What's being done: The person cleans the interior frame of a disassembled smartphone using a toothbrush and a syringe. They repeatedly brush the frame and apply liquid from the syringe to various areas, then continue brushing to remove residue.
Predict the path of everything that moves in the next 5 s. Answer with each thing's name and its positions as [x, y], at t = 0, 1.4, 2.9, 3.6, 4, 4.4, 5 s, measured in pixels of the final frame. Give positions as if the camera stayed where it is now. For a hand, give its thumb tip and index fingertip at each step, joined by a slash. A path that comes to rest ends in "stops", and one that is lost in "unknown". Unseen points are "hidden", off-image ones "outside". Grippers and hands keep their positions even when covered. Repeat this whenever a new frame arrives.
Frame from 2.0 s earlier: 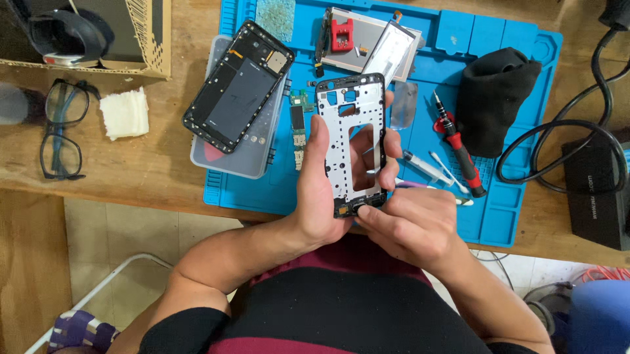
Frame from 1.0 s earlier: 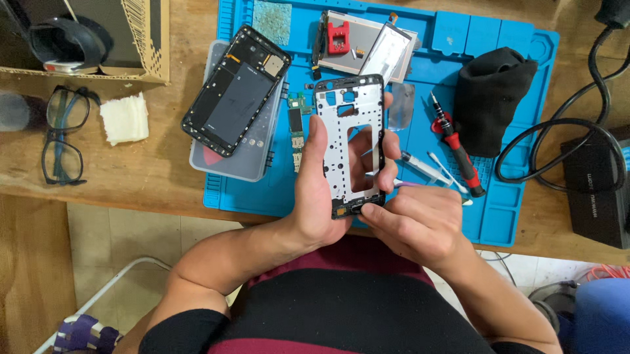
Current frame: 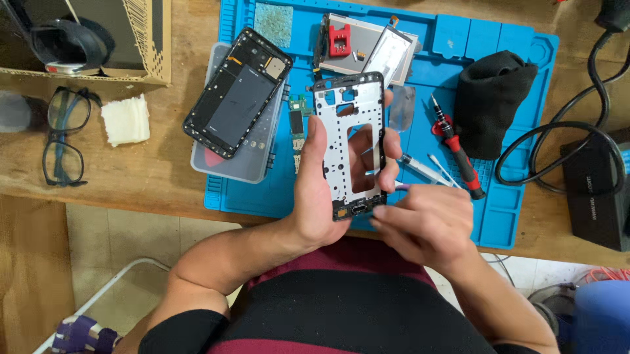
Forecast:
silver and black phone inner frame: [352, 145] [361, 138] [374, 147] [305, 171] [293, 185] [296, 172] [301, 169]
black tweezers: hidden [379, 244] [381, 243] [377, 259] [373, 262] [379, 267] [377, 266]
left hand: [313, 120]/[386, 100] [325, 152]/[387, 118] [353, 164]/[395, 137] [262, 220]/[320, 113] [253, 246]/[298, 129] [256, 237]/[298, 118] [258, 225]/[309, 115]
right hand: [374, 219]/[380, 212] [368, 222]/[386, 229] [371, 236]/[374, 231] [351, 234]/[386, 239] [349, 222]/[374, 243] [347, 227]/[385, 236] [346, 230]/[380, 234]

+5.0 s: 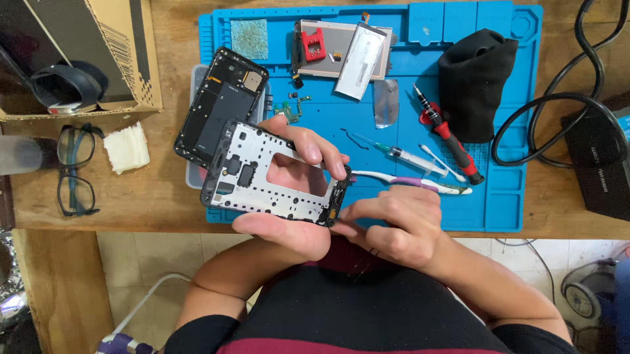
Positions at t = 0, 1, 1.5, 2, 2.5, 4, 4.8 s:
silver and black phone inner frame: [276, 177] [280, 171] [314, 155] [302, 155] [324, 155] [299, 142] [313, 143]
black tweezers: [368, 263] [357, 267] [360, 254] [374, 245] [348, 250] hidden [376, 178]
left hand: [238, 236]/[279, 124] [247, 224]/[293, 117] [285, 186]/[351, 111] [268, 192]/[328, 107] [301, 191]/[350, 111] [241, 133]/[329, 89] [266, 116]/[346, 80]
right hand: [335, 230]/[368, 231] [340, 226]/[367, 234] [354, 221]/[359, 230] [363, 222]/[367, 224] [359, 223]/[365, 230] [435, 152]/[486, 108] [396, 165]/[418, 152]

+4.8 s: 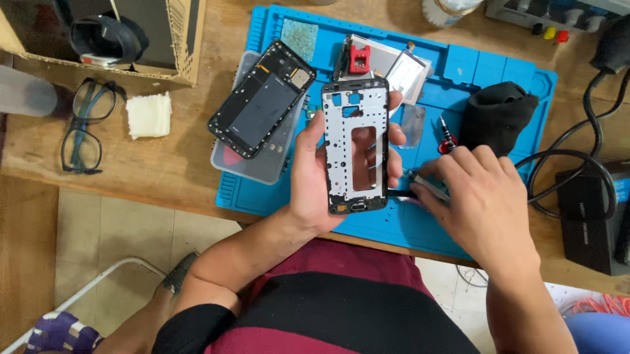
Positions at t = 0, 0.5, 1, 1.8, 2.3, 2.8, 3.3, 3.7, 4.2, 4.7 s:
silver and black phone inner frame: [355, 147] [348, 145] [347, 145] [349, 147] [351, 149] [374, 177] [380, 183] [381, 184] [383, 187] [385, 189]
syringe with green needle hub: [430, 188] [445, 234] [422, 235] [418, 236] [443, 234] [431, 222] [427, 223] [427, 222] [437, 207] [440, 211]
left hand: [321, 112]/[398, 96] [293, 107]/[385, 94] [290, 109]/[383, 95] [309, 110]/[387, 96] [313, 110]/[389, 98] [352, 125]/[425, 140] [362, 131]/[429, 121] [364, 134]/[431, 127] [368, 135]/[434, 131] [371, 137]/[436, 134]
right hand: [413, 185]/[435, 177] [433, 233]/[442, 224] [425, 239]/[436, 233] [420, 242]/[434, 236] [437, 237]/[447, 231] [443, 229]/[451, 223] [433, 227]/[442, 234] [435, 227]/[443, 232] [447, 209]/[454, 220] [452, 214]/[459, 225]

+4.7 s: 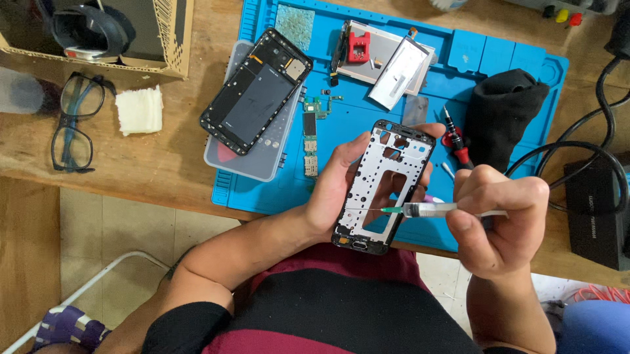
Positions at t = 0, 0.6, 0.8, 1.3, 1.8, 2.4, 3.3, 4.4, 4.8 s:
silver and black phone inner frame: [384, 188] [386, 192] [387, 194] [391, 201] [392, 203] [395, 203] [392, 203] [391, 200] [391, 197]
syringe with green needle hub: [442, 210] [459, 191] [452, 203] [488, 177] [505, 174] [512, 171] [516, 169] [532, 182] [543, 181]
left hand: [368, 133]/[438, 128] [374, 137]/[443, 137] [374, 139]/[445, 140] [372, 138]/[452, 153] [375, 140]/[450, 154] [377, 143]/[449, 168] [375, 138]/[448, 150] [373, 136]/[445, 142] [374, 133]/[443, 136]
right hand: [454, 214]/[461, 224] [473, 199]/[482, 203] [469, 203]/[481, 216] [503, 181]/[523, 179] [525, 178]/[547, 171] [531, 174]/[552, 169] [537, 176]/[564, 174] [552, 189]/[555, 188] [565, 189]/[561, 193]

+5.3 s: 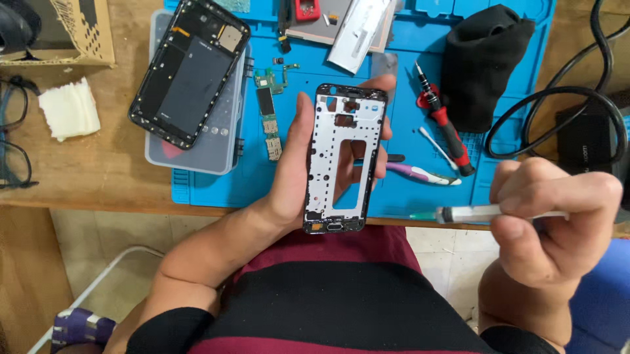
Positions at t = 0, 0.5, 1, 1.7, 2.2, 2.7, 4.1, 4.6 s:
silver and black phone inner frame: [345, 158] [335, 153] [335, 154] [333, 154] [332, 154] [332, 153] [330, 156] [329, 157]
syringe with green needle hub: [484, 214] [445, 217] [466, 214] [466, 221] [425, 218] [396, 215] [482, 187] [463, 196]
left hand: [301, 96]/[386, 82] [287, 92]/[374, 74] [288, 92]/[376, 74] [283, 91]/[372, 72] [283, 91]/[369, 72] [286, 91]/[373, 69] [283, 86]/[370, 65] [282, 90]/[368, 71]
right hand: [501, 224]/[516, 213] [460, 225]/[468, 233] [476, 219]/[486, 223] [484, 226]/[493, 229] [441, 230]/[451, 223] [409, 223]/[418, 227] [496, 200]/[537, 182] [464, 201]/[505, 193]

